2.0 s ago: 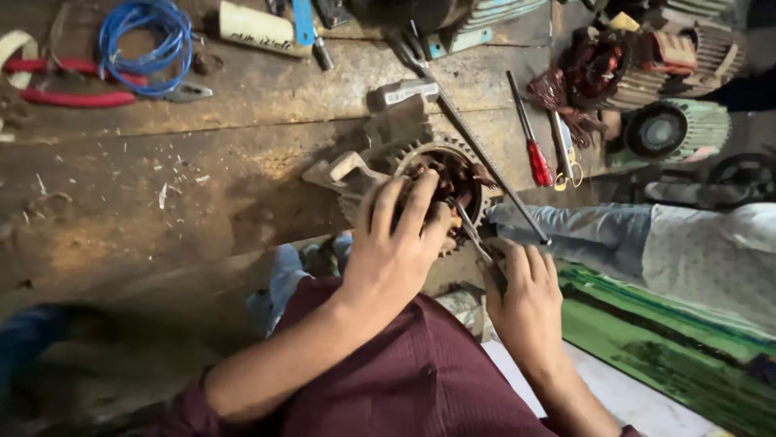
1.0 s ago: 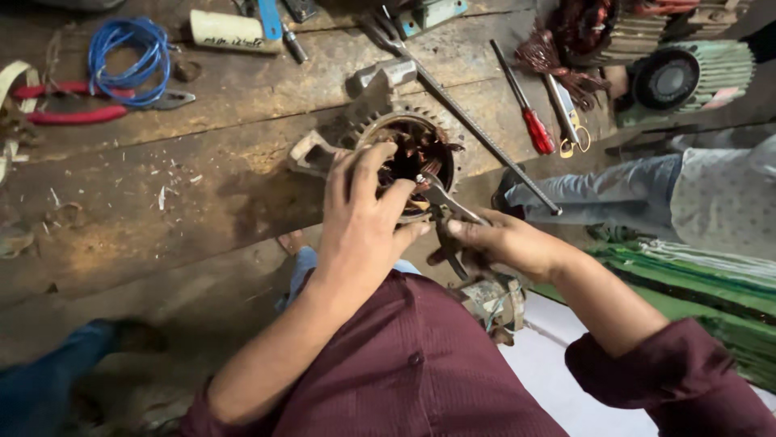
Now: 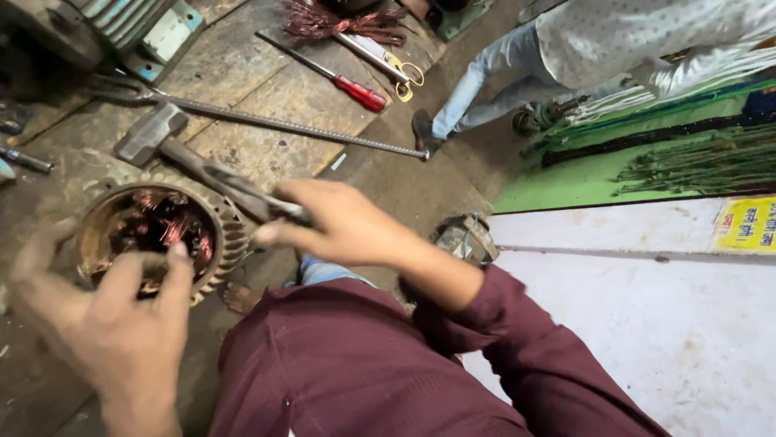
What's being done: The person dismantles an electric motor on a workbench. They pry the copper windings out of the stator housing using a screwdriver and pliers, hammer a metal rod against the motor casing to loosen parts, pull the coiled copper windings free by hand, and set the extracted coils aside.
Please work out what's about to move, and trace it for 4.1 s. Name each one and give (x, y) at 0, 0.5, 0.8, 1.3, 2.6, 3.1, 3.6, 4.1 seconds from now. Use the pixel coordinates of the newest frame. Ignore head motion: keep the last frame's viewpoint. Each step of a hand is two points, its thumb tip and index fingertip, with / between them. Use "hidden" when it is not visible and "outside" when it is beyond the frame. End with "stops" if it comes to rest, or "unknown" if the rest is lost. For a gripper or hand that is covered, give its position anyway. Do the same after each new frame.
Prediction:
finned motor stator housing with copper windings: (158, 243) (141, 254) (154, 249) (180, 217) (132, 220) (156, 207) (153, 208) (150, 211)
dark-handled metal pliers: (252, 199) (113, 211) (129, 190) (257, 161) (284, 68) stops
red-handled screwdriver: (333, 76) (333, 76) (333, 76) (333, 76) (359, 79) (191, 249) (126, 319) (212, 281)
left hand: (176, 264)/(153, 276) (145, 285)/(92, 303) (127, 282)/(98, 266) (172, 256)/(73, 238) (60, 253)/outside (74, 154)/(64, 183) (62, 162)/(56, 195) (65, 161)/(56, 200)
right hand: (258, 245)/(272, 212) (165, 243)/(162, 166) (186, 215)/(165, 144) (266, 175)/(257, 131) (394, 83)/(388, 76) (354, 207)/(299, 186) (326, 278)/(272, 249) (390, 268)/(349, 233)

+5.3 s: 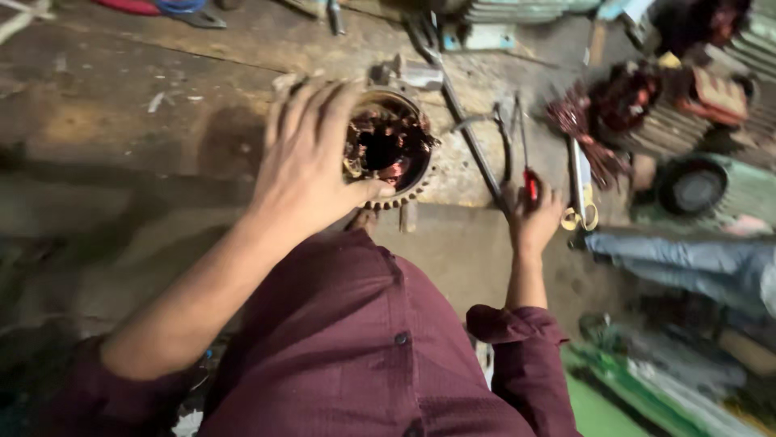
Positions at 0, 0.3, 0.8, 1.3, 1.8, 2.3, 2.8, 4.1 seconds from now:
finned motor stator housing with copper windings: (378, 148) (389, 148) (398, 140) (386, 143) (360, 138) stops
dark-handled metal pliers: (497, 131) (498, 123) (520, 110) (435, 193) (398, 192) (413, 203) (409, 211) hidden
red-handled screwdriver: (527, 164) (532, 123) stops
left hand: (384, 192)/(346, 86) (398, 186)/(369, 82) (403, 150)/(372, 103) (384, 168)/(372, 147) (359, 146)/(353, 136) (346, 156)/(346, 152) (347, 160)/(348, 153) (358, 154)/(362, 140)
right hand: (521, 190)/(535, 174) (500, 152)/(511, 147) (540, 136)/(541, 133) (475, 212)/(474, 187) (404, 156)/(409, 141) (414, 238)/(414, 239) (404, 235)/(401, 252) (378, 261)/(385, 254)

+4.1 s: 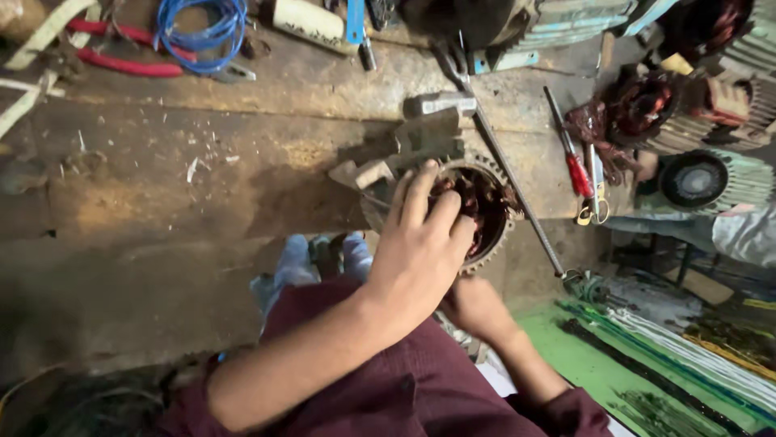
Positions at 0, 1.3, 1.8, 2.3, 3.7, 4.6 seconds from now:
finned motor stator housing with copper windings: (446, 204) (477, 216) (487, 218) (479, 215) (468, 219) (443, 213)
dark-handled metal pliers: hidden (574, 208) (574, 208) (554, 176) (524, 291) (499, 274)
left hand: (463, 238)/(461, 220) (466, 218)/(460, 176) (485, 228)/(485, 189) (486, 254)/(492, 177) (461, 253)/(465, 206) (462, 236)/(452, 223)
right hand: (435, 295)/(439, 286) (467, 225)/(531, 160) (502, 216)/(525, 173) (540, 192)/(545, 172) (552, 301)/(566, 285) (519, 302)/(504, 290)

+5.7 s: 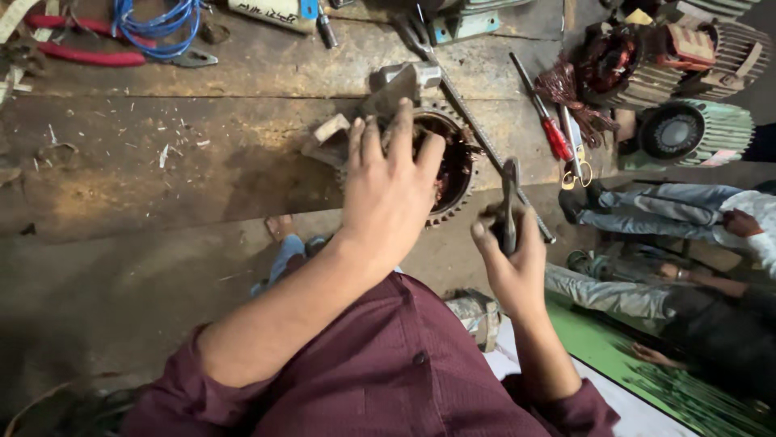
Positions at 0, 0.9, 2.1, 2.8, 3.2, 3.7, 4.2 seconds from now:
finned motor stator housing with copper windings: (418, 158) (434, 165) (430, 161) (402, 164) stops
dark-handled metal pliers: (509, 204) (470, 135) (496, 192) (474, 130) (475, 159) (482, 171) (484, 180)
left hand: (430, 172)/(425, 139) (434, 188)/(439, 140) (436, 197)/(451, 123) (321, 191)/(297, 166) (305, 192)/(286, 168) (252, 223)/(238, 203) (258, 231)/(249, 213)
right hand: (470, 230)/(492, 213) (470, 167)/(505, 132) (526, 219)/(540, 210) (507, 177)/(509, 169) (518, 161)/(482, 145) (500, 150)/(490, 121) (532, 172)/(535, 160)

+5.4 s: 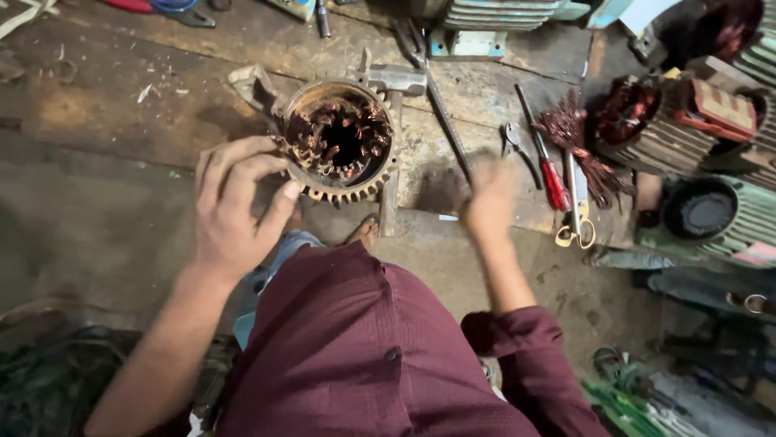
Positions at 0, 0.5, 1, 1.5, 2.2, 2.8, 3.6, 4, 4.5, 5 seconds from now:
finned motor stator housing with copper windings: (337, 138) (337, 136) (340, 128) (336, 99) (219, 70) (188, 75) (171, 59) (198, 82) (233, 109) (290, 117)
wooden-handled hammer: (395, 97) (418, 115) stops
left hand: (292, 182)/(275, 163) (363, 187)/(328, 141) (311, 131)/(303, 61) (313, 147)/(252, 65) (107, 54)/(133, 36) (64, 54)/(85, 55) (268, 101)/(232, 44) (285, 122)/(270, 81) (308, 171)/(307, 130) (321, 172)/(350, 127)
right hand: (453, 184)/(469, 161) (435, 183)/(451, 158) (388, 173)/(412, 114) (409, 59)/(374, 45) outside (122, 16)/outside (284, 94)/(234, 18) (309, 110)/(276, 57) (321, 152)/(306, 102) (342, 185)/(368, 117)

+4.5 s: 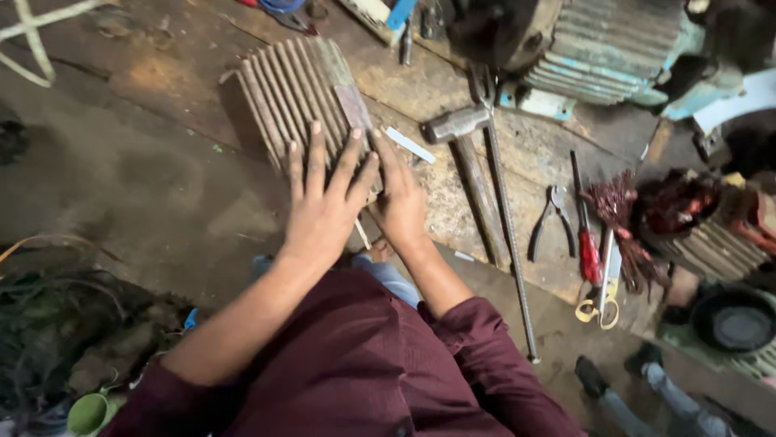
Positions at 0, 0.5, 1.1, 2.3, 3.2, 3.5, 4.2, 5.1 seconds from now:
finned motor stator housing with copper windings: (309, 119) (362, 140) (378, 147) (361, 139) (361, 139) (361, 139) (367, 139) (371, 130)
red-handled screwdriver: (583, 226) (583, 226) (585, 222) (484, 303) (435, 330) (455, 317) (452, 311) (459, 299)
left hand: (361, 193)/(372, 155) (376, 199)/(416, 164) (390, 117)/(415, 85) outside (330, 47)/(333, 37) outside (398, 162)/(413, 158) (363, 210)/(379, 196)
right hand: (376, 177)/(378, 128) (390, 214)/(432, 157) (553, 230)/(565, 222) (489, 349)/(474, 353) (428, 379)/(418, 379) (448, 367)/(440, 365) (449, 352)/(454, 355) (455, 336)/(475, 330)

